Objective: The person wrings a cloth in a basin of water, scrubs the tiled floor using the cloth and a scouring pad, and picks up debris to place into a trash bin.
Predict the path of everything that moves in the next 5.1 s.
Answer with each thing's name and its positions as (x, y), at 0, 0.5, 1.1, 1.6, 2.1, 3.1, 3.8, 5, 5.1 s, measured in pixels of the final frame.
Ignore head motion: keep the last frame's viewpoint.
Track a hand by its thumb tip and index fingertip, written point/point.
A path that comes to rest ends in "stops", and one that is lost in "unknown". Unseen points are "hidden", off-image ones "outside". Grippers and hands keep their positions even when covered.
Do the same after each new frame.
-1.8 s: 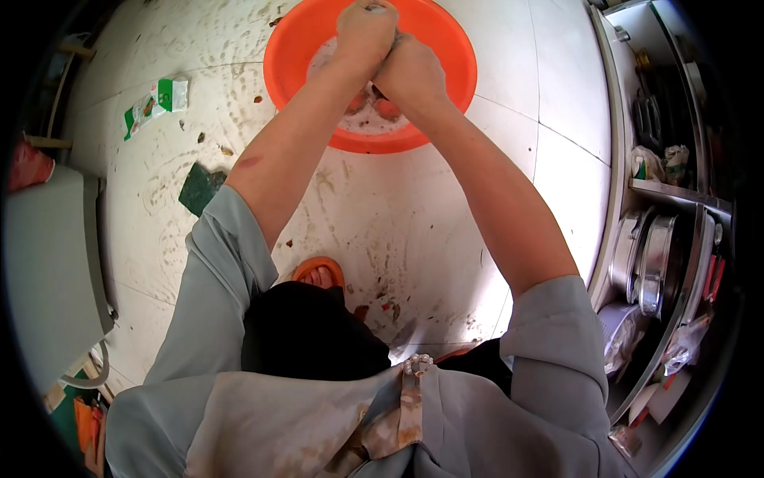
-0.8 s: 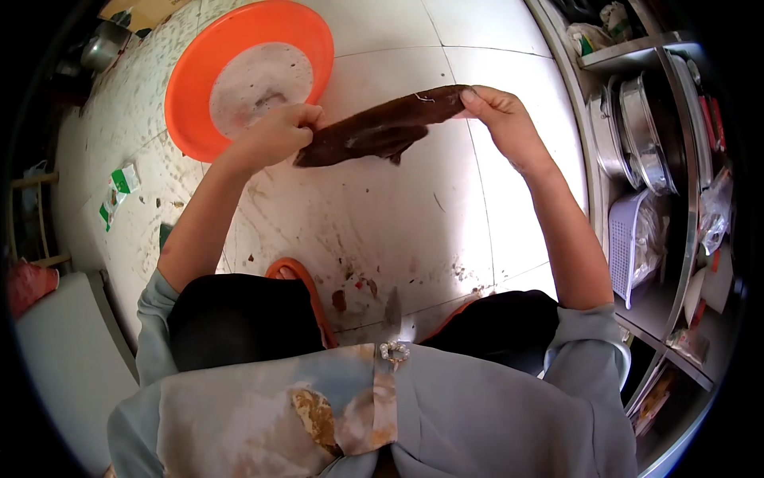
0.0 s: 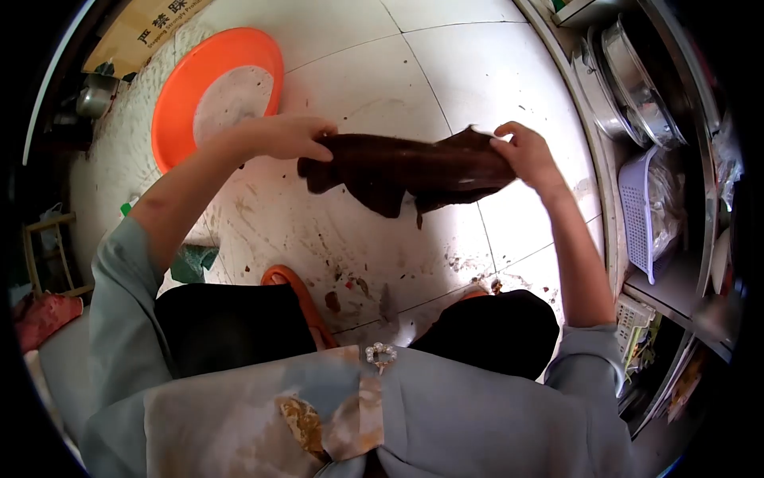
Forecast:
dark brown cloth: (406, 168) (397, 163) (369, 67) (440, 257) (454, 85) (532, 132) (566, 253) (544, 349) (572, 315)
left hand: (322, 163)/(333, 140) (366, 176)/(372, 158) (352, 82)/(345, 68) (424, 293)/(421, 282) (437, 120)/(439, 95) (503, 193)/(520, 175) (534, 202)/(547, 189) (512, 239)/(526, 231) (500, 238)/(514, 229)
right hand: (494, 142)/(502, 133) (443, 163)/(428, 156) (388, 70)/(388, 61) (454, 258)/(448, 248) (467, 89)/(459, 73) (513, 131)/(521, 113) (588, 243)/(598, 238) (553, 349)/(561, 345) (575, 320)/(590, 313)

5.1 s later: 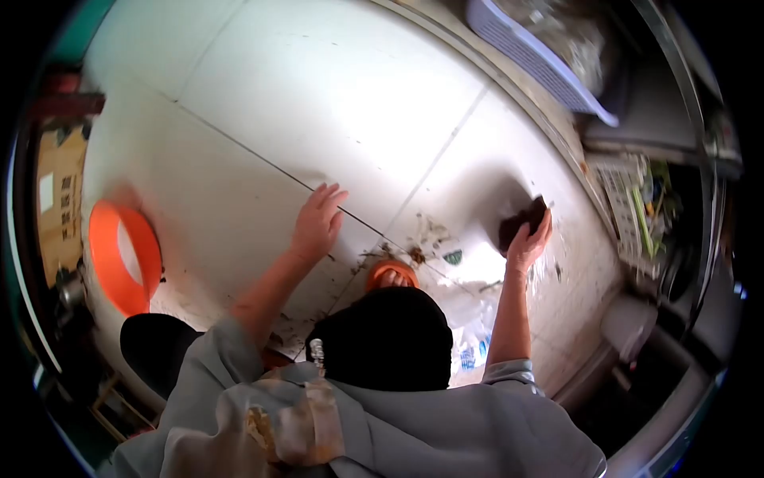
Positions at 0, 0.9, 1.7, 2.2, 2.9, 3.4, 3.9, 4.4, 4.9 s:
dark brown cloth: (522, 223) (287, 219) (205, 118) (255, 297) (182, 220) (235, 347) (222, 331) (404, 309) (312, 264)
left hand: (337, 213)/(344, 194) (228, 242)/(218, 227) (224, 280)/(211, 269) (213, 308)/(207, 299) (185, 347)/(178, 338) (194, 316)/(171, 305) (192, 318)/(173, 304) (220, 313)/(204, 293) (286, 318)/(298, 280)
right hand: (529, 226)/(548, 208) (277, 242)/(264, 245) (201, 135)/(189, 114) (265, 305)/(258, 316) (182, 223)/(164, 218) (247, 356)/(230, 354) (226, 356)/(212, 343) (383, 320)/(388, 302) (298, 289)/(294, 268)

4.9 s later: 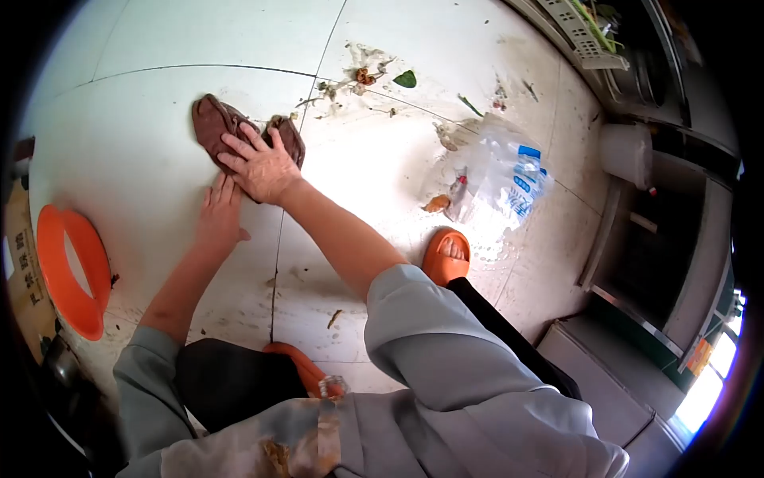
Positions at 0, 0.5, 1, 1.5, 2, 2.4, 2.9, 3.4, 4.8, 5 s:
dark brown cloth: (242, 135) (502, 125) (318, 263) (539, 200) (468, 249) (588, 172) (564, 102) (569, 201) (581, 288) (571, 303)
clear plastic bag with blue print: (504, 177) (504, 177) (504, 177) (566, 201) (565, 182) (583, 164) (565, 160) stops
clump of food scraps: (364, 76) (527, 112) (514, 136) (514, 136) (514, 136) (535, 159) (514, 181) stops
left hand: (241, 239)/(237, 175) (244, 234)/(243, 170) (239, 228)/(242, 169) (240, 235)/(238, 170) (387, 248)/(388, 199) (448, 212)/(460, 168) (443, 209)/(458, 166) (444, 215)/(460, 164) (519, 215)/(545, 195) (522, 214)/(548, 193)
right hand: (236, 174)/(224, 150) (493, 123)/(499, 109) (316, 281)/(296, 267) (525, 195)/(530, 172) (453, 255)/(440, 247) (549, 174)/(557, 161) (535, 101)/(542, 89) (527, 222)/(535, 202) (565, 300)/(570, 298) (558, 295)/(562, 302)

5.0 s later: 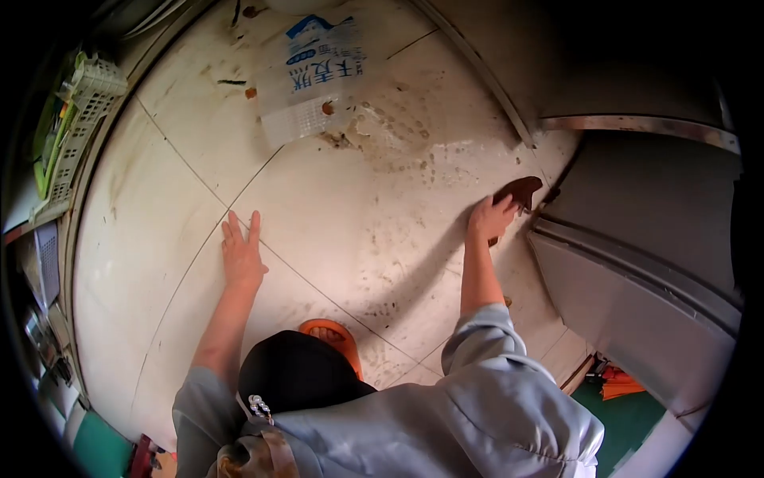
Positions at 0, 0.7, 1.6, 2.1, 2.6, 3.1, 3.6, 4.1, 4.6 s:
dark brown cloth: (511, 201) (399, 94) (338, 106) stops
green scouring pad: (269, 461) (269, 461) (269, 461) (269, 461) (269, 461) (270, 465) (264, 457) (172, 430) (305, 186)
left hand: (260, 269)/(254, 212) (247, 254)/(253, 211) (192, 359)/(189, 357) (194, 455)/(188, 456) (217, 463)/(215, 467) (265, 471)/(272, 471) (262, 460)/(266, 459) (173, 435)/(164, 425) (193, 320)/(189, 299)
right hand: (492, 198)/(511, 196) (412, 123)/(420, 101) (244, 234)/(234, 211) (161, 384)/(154, 389) (207, 432)/(205, 432) (205, 421)/(204, 420) (202, 410)/(203, 408) (198, 440)/(164, 411) (334, 196)/(325, 169)

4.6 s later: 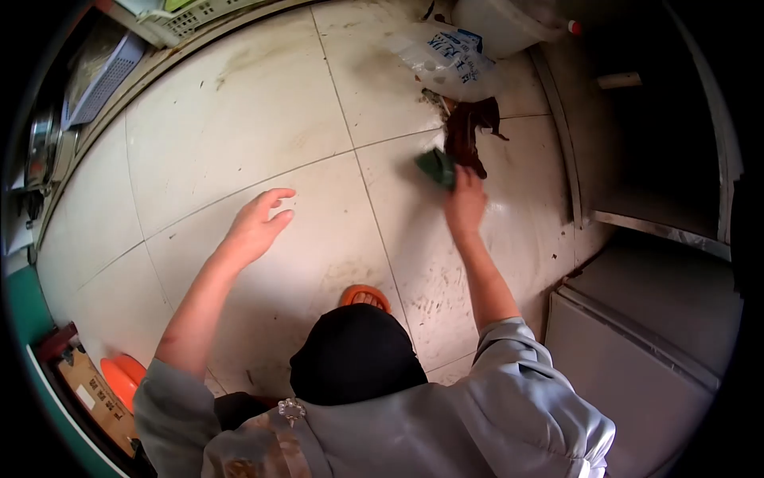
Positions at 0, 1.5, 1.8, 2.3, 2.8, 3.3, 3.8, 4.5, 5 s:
green scouring pad: (437, 168) (473, 166) (447, 171) stops
clear plastic bag with blue print: (448, 59) (443, 72) (440, 76) (373, 28) (418, 67) outside (525, 8) (508, 9) (509, 13)
clump of food scraps: (434, 102) (434, 102) (434, 102) (441, 93) (421, 84) (424, 77) (428, 71) stops
left hand: (290, 214)/(292, 194) (432, 83)/(476, 69) (435, 63)/(445, 58) (364, 21)/(369, 4) (403, 59)/(420, 42) outside outside (518, 2)/(511, 5) (508, 9)/(522, 3)
right hand: (451, 189)/(460, 165) (485, 179)/(485, 143) (465, 156)/(475, 125) (437, 104)/(462, 86) (432, 73)/(436, 71) outside (516, 13)/(524, 10) (495, 20)/(503, 16) (520, 33)/(527, 11)

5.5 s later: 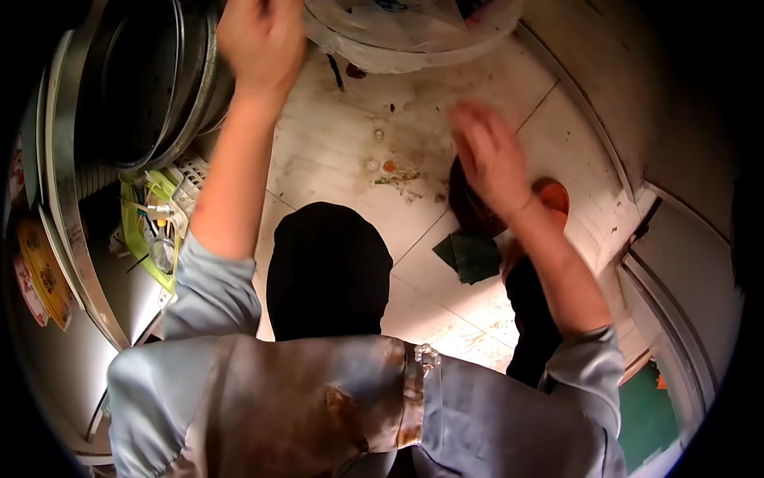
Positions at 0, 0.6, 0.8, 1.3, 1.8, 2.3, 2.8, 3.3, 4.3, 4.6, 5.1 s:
dark brown cloth: (468, 206) (468, 206) (468, 206) (468, 206) (468, 206) (468, 206) (468, 206) (473, 175) (452, 169) stops
green scouring pad: (468, 256) (468, 256) (468, 256) (468, 256) (468, 256) (468, 256) (468, 256) (468, 256) (479, 196) (615, 80) (601, 63)
white lined trash bin: (412, 26) (412, 26) (412, 26) (412, 26) (412, 26) outside (341, 70) (336, 72) (335, 70) (341, 62) (341, 62)
clump of food scraps: (395, 177) (397, 176) (385, 173) (376, 167) (360, 44) (328, 85) stops
left hand: outside (362, 94)/(360, 79) (362, 151)/(368, 129) (371, 175)/(373, 152) (331, 63)/(334, 9) (318, 5)/outside (240, 108)/(229, 51) (244, 106)/(247, 55) (255, 120)/(255, 62) (370, 90)/(375, 17) (577, 114)/(582, 70)
right hand: (464, 139)/(456, 112) (411, 190)/(410, 161) (395, 177)/(390, 156) (382, 173)/(381, 154) (364, 64)/(355, 6) (473, 26)/(508, 10) (431, 149)/(447, 92) (476, 201)/(478, 184) (501, 186)/(493, 176) (629, 106)/(636, 88) (583, 58)/(601, 42)

